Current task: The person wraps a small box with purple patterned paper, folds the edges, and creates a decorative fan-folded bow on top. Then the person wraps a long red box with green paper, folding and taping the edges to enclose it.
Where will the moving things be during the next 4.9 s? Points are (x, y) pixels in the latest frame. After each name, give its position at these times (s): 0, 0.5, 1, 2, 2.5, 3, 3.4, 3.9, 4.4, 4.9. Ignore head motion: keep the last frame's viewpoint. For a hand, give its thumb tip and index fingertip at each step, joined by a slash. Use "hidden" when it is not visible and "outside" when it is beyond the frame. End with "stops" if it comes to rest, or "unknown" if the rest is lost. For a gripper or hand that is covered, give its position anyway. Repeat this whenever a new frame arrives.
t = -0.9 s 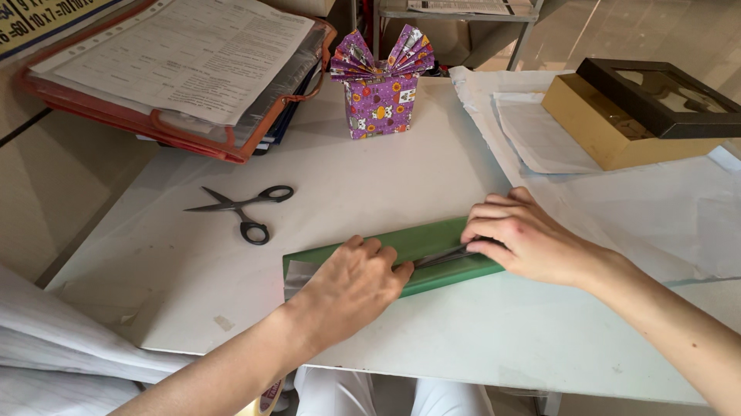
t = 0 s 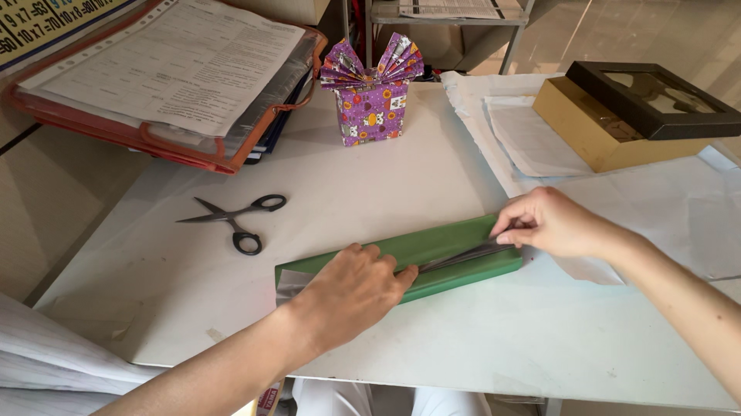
left hand: (377, 290)/(407, 265) (376, 293)/(417, 263) (376, 290)/(421, 259) (380, 292)/(429, 261) (381, 287)/(429, 259) (382, 283)/(429, 263) (380, 278)/(428, 262) (374, 289)/(432, 264) (353, 294)/(400, 249) (342, 260)/(361, 245)
right hand: (496, 242)/(495, 238) (501, 237)/(500, 240) (512, 242)/(500, 239) (466, 256)/(474, 248) (494, 252)/(496, 246) (485, 248)/(502, 245) (482, 254)/(461, 225) (437, 314)/(437, 252) (428, 314)/(416, 262) (421, 326)/(410, 271)

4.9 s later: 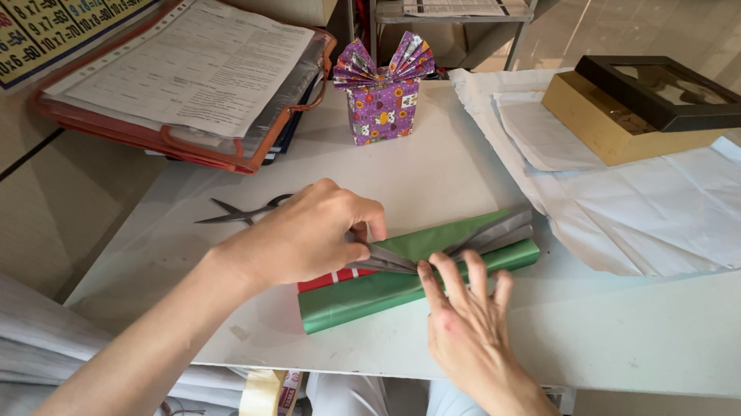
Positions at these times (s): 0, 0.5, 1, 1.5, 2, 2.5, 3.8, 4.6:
long box wrapped in green paper: (416, 265) (413, 260) (458, 262) (483, 260) (482, 266) (468, 272) (453, 279) (445, 278)
left hand: (361, 250)/(380, 235) (329, 199)/(334, 203) (519, 375)/(482, 345) (456, 268)/(482, 254) (424, 242)/(438, 236) (413, 271)/(425, 255) (400, 267)/(380, 258) (564, 232)/(555, 218)
right hand: (436, 314)/(424, 261) (444, 299)/(424, 251) (488, 241)/(448, 242) (486, 239)/(490, 241) (481, 246)/(460, 248) (472, 272)/(467, 270) (447, 293)/(443, 264) (445, 306)/(439, 269)

